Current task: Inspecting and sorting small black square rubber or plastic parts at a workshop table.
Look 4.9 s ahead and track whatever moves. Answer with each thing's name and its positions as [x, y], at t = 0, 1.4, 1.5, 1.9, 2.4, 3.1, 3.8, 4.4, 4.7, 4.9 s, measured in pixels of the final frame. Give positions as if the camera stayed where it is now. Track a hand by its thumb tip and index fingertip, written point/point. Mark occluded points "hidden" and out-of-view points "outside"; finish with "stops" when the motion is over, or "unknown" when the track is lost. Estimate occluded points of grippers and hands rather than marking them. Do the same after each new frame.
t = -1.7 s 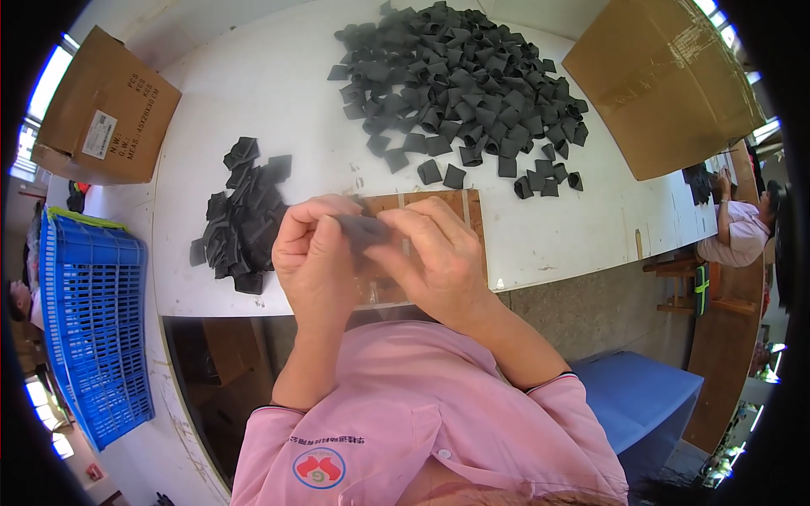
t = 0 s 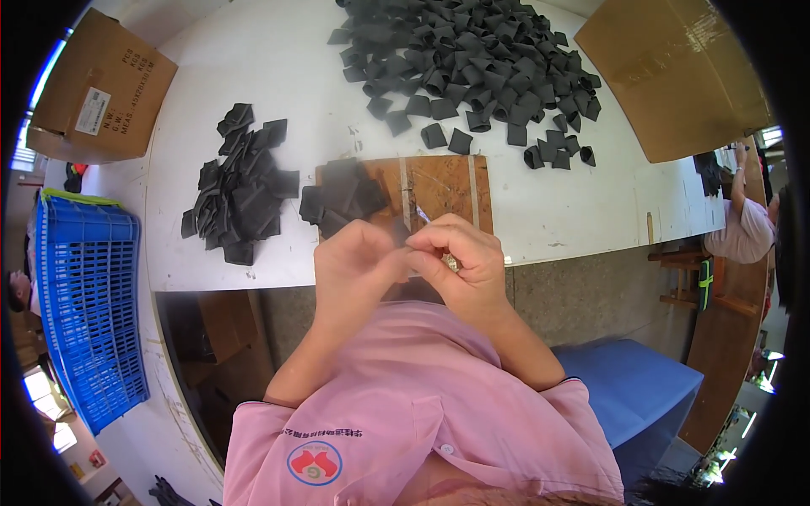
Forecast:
small black fabric sleeve: [399, 234] [386, 230] [392, 228] [397, 232] [384, 226] [388, 239] [372, 184] [382, 193] [364, 183] [374, 187]
left hand: [403, 247]/[393, 250] [364, 248]/[358, 237] [372, 248]/[365, 233] [380, 242]/[385, 241] [378, 241]/[380, 242] [376, 239]/[376, 222] [338, 178]/[354, 156] [360, 182]/[362, 167] [327, 189]/[332, 175] [357, 190]/[359, 165]
right hand: [413, 258]/[419, 243] [397, 222]/[389, 233] [405, 217]/[395, 225] [407, 224]/[394, 232] [404, 233]/[412, 223] [405, 222]/[403, 235] [384, 152]/[391, 185] [376, 208]/[395, 167] [389, 192]/[395, 182] [398, 195]/[404, 186]

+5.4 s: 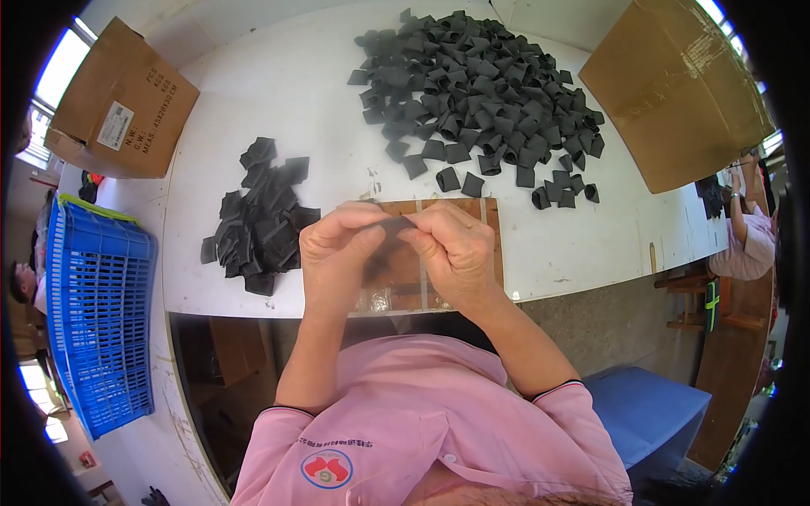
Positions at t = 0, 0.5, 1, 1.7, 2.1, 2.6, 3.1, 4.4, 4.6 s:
small black fabric sleeve: hidden hidden [381, 231] [411, 267] [398, 231] [405, 227] [384, 225] hidden hidden
small black fabric sleeve: hidden hidden hidden hidden hidden hidden hidden [376, 253] [394, 259]
left hand: [379, 233]/[381, 221] [365, 255]/[379, 230] [384, 253]/[384, 250] [399, 272]/[396, 257] [363, 222]/[384, 202] [407, 224]/[402, 196] [342, 218]/[356, 214] [365, 245]/[366, 242] [386, 259]/[384, 265]
right hand: [402, 235]/[411, 227] [462, 204]/[448, 210] [420, 271]/[421, 268] [425, 260]/[424, 262] [412, 196]/[411, 229] [410, 240]/[427, 207] [407, 232]/[416, 221] [412, 265]/[411, 267] [401, 270]/[405, 260]

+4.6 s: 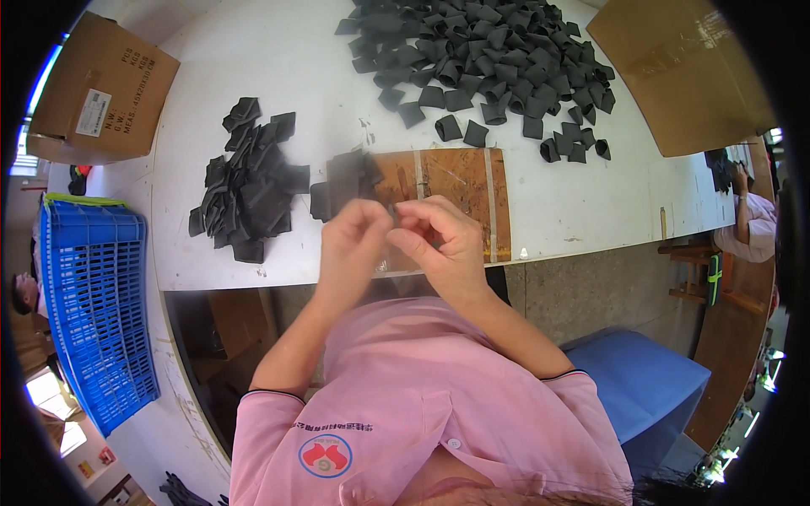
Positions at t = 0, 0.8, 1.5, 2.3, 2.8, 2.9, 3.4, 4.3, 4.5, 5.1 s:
small black fabric sleeve: [391, 218] [397, 215] [387, 190] [368, 174] [419, 156] [431, 181] [422, 209] [483, 105] hidden hidden
left hand: [382, 219]/[380, 225] [377, 219]/[377, 211] [363, 171]/[383, 148] [325, 175]/[339, 169] [340, 207]/[336, 162] [376, 232]/[355, 178] [398, 227]/[393, 228] [359, 229]/[356, 221] [374, 236]/[364, 217] [347, 229]/[347, 215]
right hand: [399, 230]/[404, 219] [417, 208]/[411, 213] [407, 151]/[406, 186] [402, 192]/[415, 176] [444, 188]/[446, 191] [457, 198]/[451, 209] [430, 233]/[442, 220] [501, 106]/[492, 103] [508, 115]/[498, 111] [400, 244]/[400, 244]

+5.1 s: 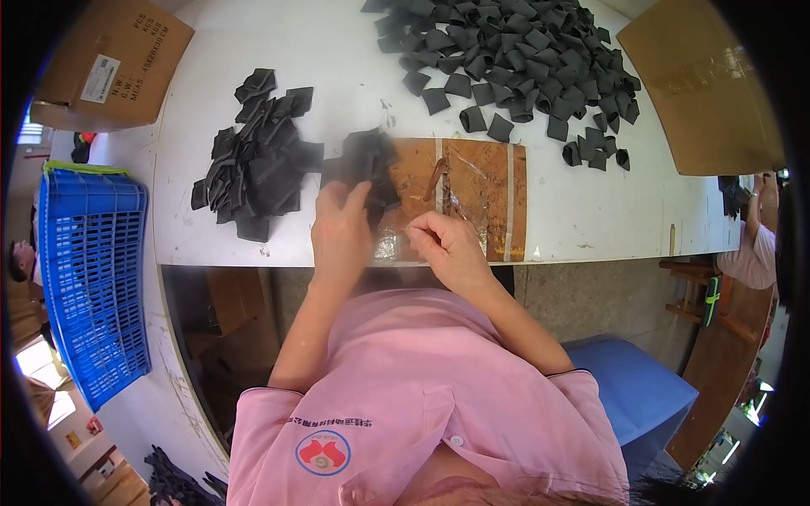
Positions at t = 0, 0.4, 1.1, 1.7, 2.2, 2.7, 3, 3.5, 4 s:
small black fabric sleeve: [377, 200] [392, 213] [419, 215] [419, 202] [426, 212] [427, 180] [413, 166] [407, 183] hidden
left hand: [359, 213]/[361, 199] [371, 211]/[369, 205] [410, 231]/[413, 229] [403, 208]/[403, 201] [393, 199]/[402, 177] [412, 160]/[409, 121] [386, 148]/[399, 142] [392, 174]/[397, 161] [396, 203]/[389, 190]
right hand: [414, 234]/[413, 234] [417, 228]/[416, 221] [443, 218]/[456, 201] [432, 216]/[437, 210] [447, 189]/[449, 215] [453, 167]/[462, 150] [415, 191]/[446, 154] [435, 191]/[451, 181] [467, 179]/[456, 182]

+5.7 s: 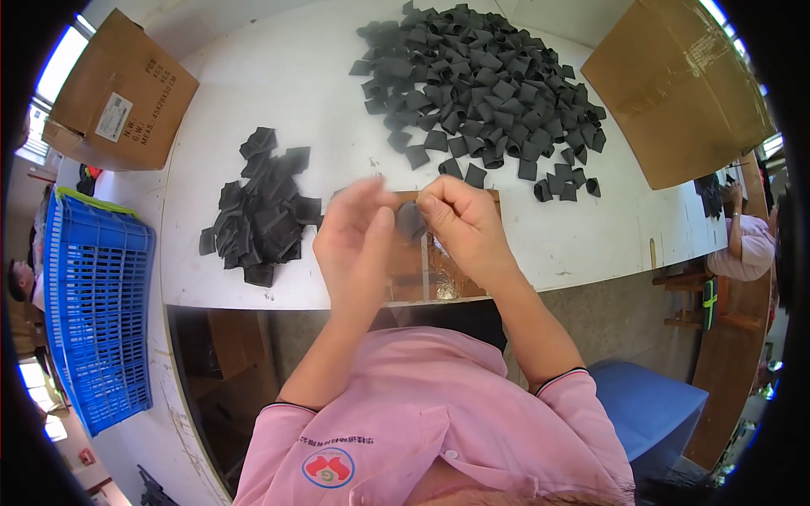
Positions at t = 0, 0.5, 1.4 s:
small black fabric sleeve: [410, 220] [388, 209] [401, 217]
left hand: [390, 208]/[389, 187] [351, 209]/[362, 201] [393, 223]/[391, 209]
right hand: [422, 205]/[421, 218] [416, 225]/[427, 209] [409, 225]/[415, 215]

